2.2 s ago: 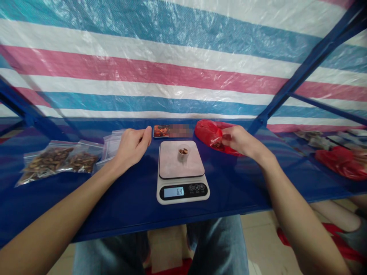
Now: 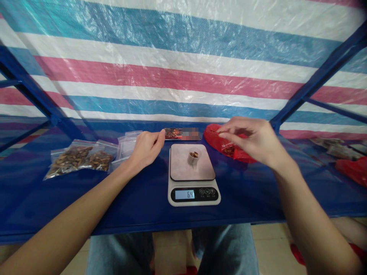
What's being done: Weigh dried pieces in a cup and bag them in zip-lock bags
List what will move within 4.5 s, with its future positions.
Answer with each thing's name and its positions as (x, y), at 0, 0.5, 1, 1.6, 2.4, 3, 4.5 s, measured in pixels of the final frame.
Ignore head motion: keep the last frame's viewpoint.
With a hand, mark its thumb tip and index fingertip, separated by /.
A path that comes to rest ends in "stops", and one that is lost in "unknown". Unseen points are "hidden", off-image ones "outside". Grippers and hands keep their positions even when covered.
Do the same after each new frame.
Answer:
brown dried piece: hidden hidden hidden hidden hidden (221, 135) (203, 164)
right hand: (222, 133)/(220, 135) (193, 154)/(193, 159) (196, 148)/(196, 151) (225, 148)/(224, 149) (225, 143)/(227, 145) (222, 136)/(222, 136) (196, 142)/(197, 147)

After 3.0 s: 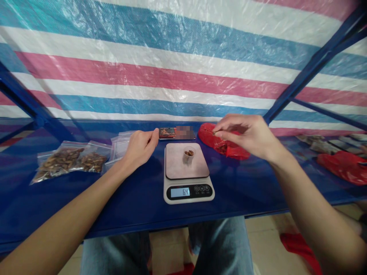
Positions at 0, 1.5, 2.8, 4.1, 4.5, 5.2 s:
brown dried piece: (214, 134) (198, 162) (192, 146) hidden hidden hidden
left hand: (159, 130)/(154, 149) (160, 131)/(154, 150) (159, 131)/(153, 150) (159, 132)/(148, 143) (156, 133)/(145, 144) (159, 134)/(149, 144)
right hand: (216, 134)/(215, 134) (191, 141)/(192, 146) (192, 147)/(192, 147) (219, 120)/(216, 126) (221, 147)/(223, 150) (235, 138)/(235, 142)

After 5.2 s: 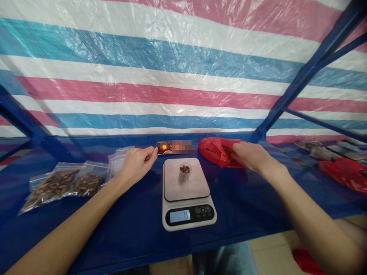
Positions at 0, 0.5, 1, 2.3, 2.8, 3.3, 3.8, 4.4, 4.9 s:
pinch of brown dried pieces: hidden hidden hidden hidden hidden hidden (232, 134) (183, 169) (183, 168)

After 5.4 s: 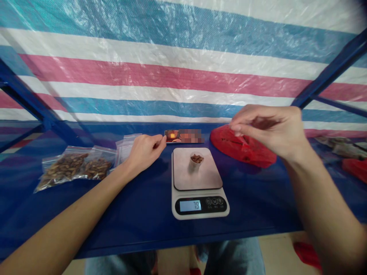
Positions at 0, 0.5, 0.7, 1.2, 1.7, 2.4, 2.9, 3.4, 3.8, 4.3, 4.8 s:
red plastic bag: (243, 147) (243, 147) (243, 147) (240, 144) (242, 142) (244, 143) (247, 143) (250, 144) (254, 148) (253, 153) (253, 153)
brown dried piece: hidden hidden hidden hidden hidden hidden hidden hidden hidden (267, 130) (196, 150)
right hand: (230, 128)/(231, 127) (251, 119)/(248, 130) (247, 123)/(245, 137) (236, 145)/(239, 149) (230, 149)/(223, 149) (228, 147)/(229, 151) (226, 147)/(226, 150) (227, 146)/(222, 142) (232, 141)/(236, 143) (266, 136)/(266, 131) (199, 155)/(194, 152)

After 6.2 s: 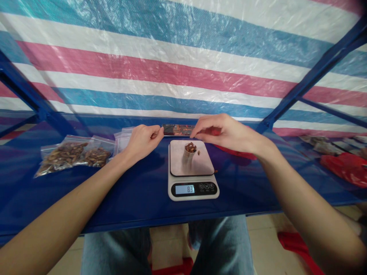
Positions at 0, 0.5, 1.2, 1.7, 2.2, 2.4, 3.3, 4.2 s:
red plastic bag: (235, 146) (235, 146) (235, 146) (235, 146) (235, 146) (235, 146) (235, 139) (234, 137)
brown dried piece: (216, 172) (216, 172) (216, 172) (218, 169) (191, 146) hidden hidden hidden
right hand: (197, 138)/(193, 141) (200, 153)/(200, 156) (207, 138)/(207, 141) (217, 166)/(217, 169) (193, 146)/(191, 149) (195, 144)/(191, 145) (221, 140)/(218, 142) (245, 117)/(245, 116)

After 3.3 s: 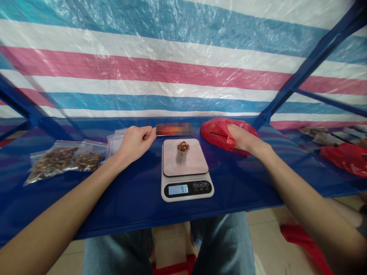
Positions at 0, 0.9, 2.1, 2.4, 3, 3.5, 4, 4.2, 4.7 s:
brown dried piece: hidden (240, 114) (190, 151) (190, 151) (183, 141) hidden hidden hidden hidden
right hand: (216, 137)/(213, 139) (237, 112)/(238, 111) (189, 136)/(185, 143) (195, 148)/(192, 149) (187, 138)/(185, 142) (181, 139)/(178, 144) (176, 138)/(179, 145) (175, 137)/(180, 145) (237, 114)/(239, 126)

